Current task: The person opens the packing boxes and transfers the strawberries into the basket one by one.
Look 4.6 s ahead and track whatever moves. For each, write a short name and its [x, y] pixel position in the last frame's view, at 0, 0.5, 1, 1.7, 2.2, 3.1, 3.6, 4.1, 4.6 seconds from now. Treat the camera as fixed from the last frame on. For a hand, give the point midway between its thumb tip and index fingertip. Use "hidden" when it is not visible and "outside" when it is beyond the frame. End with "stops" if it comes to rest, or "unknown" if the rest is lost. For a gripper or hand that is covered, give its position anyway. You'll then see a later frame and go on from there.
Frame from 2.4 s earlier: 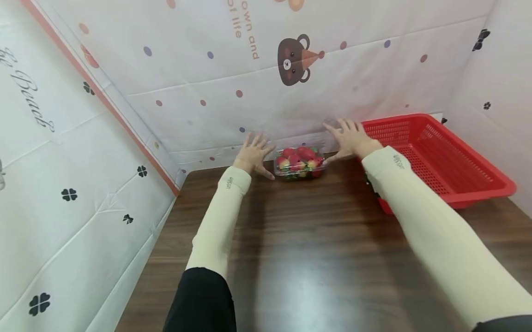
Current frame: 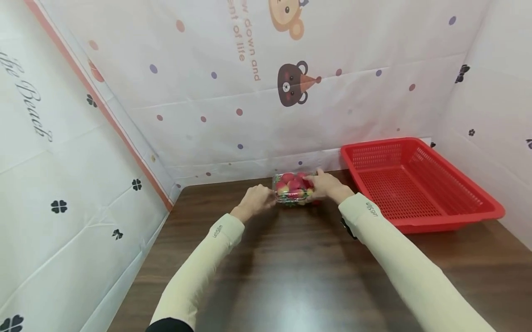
right hand: [305, 189] [307, 190] [308, 192] [309, 196] [308, 194] [304, 191] [302, 191] [317, 194] [318, 191]

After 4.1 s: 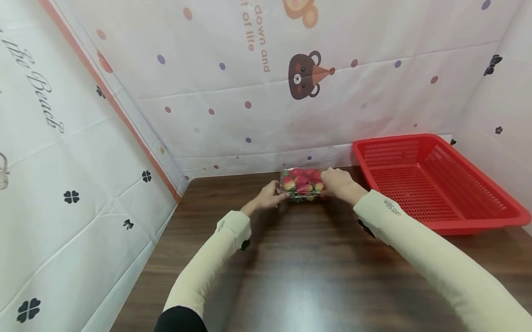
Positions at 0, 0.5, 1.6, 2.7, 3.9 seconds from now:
pale-topped strawberry: hidden hidden [324, 186] [322, 186] [326, 161]
left hand: [287, 190] [289, 190] [289, 191] [287, 183] [289, 179]
right hand: [327, 192] [328, 189] [333, 150] [324, 189] [330, 166]

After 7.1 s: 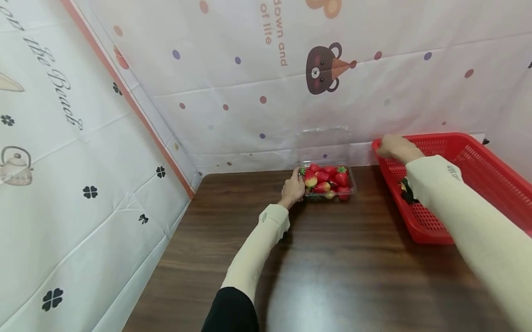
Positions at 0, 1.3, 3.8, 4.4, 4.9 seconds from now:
large red strawberry: [342, 178] [340, 178] [408, 190] stops
right hand: [383, 155] [345, 179] [416, 176] unknown

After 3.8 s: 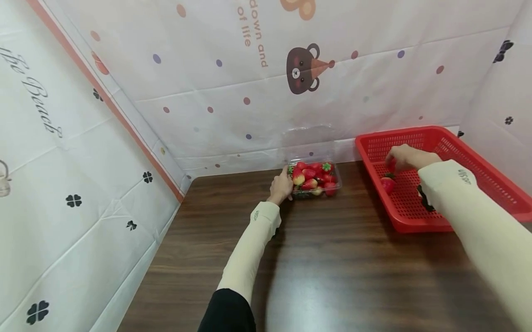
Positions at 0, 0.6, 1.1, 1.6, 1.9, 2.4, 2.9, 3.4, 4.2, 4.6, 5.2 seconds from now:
pale-topped strawberry: [309, 184] [309, 184] [309, 184] [309, 184] [311, 181] [311, 177] [312, 173] [318, 175] [344, 135] [383, 124] [400, 137]

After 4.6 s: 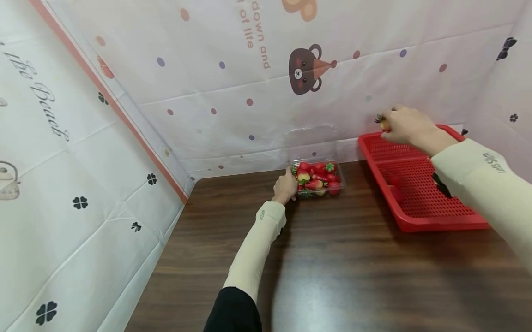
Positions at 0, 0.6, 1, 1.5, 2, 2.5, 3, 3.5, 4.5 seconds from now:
pale-topped strawberry: [386, 124] [404, 136] [394, 168] [393, 174] [393, 180] stops
small red strawberry: [320, 169] [320, 169] [320, 169] [320, 169] [320, 169] [320, 169] [315, 170] [318, 165] [347, 132]
right hand: [387, 128] [410, 141] [400, 175] unknown

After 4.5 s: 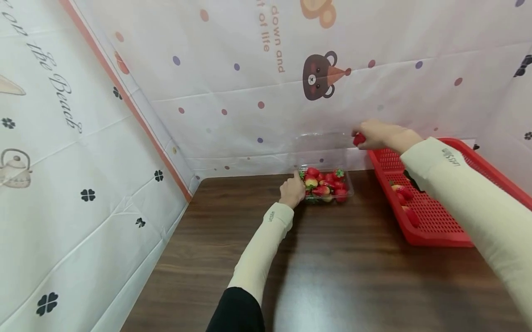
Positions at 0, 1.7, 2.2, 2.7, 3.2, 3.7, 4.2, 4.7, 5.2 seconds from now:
small red strawberry: [359, 139] [415, 177] stops
small red strawberry: [322, 177] [322, 177] [322, 177] [319, 176] [317, 177] [325, 172] [338, 155] [355, 134] [365, 124]
right hand: [359, 141] [401, 151] [334, 160] [316, 182] [318, 179] [325, 175] [340, 158] [361, 138] [373, 126]

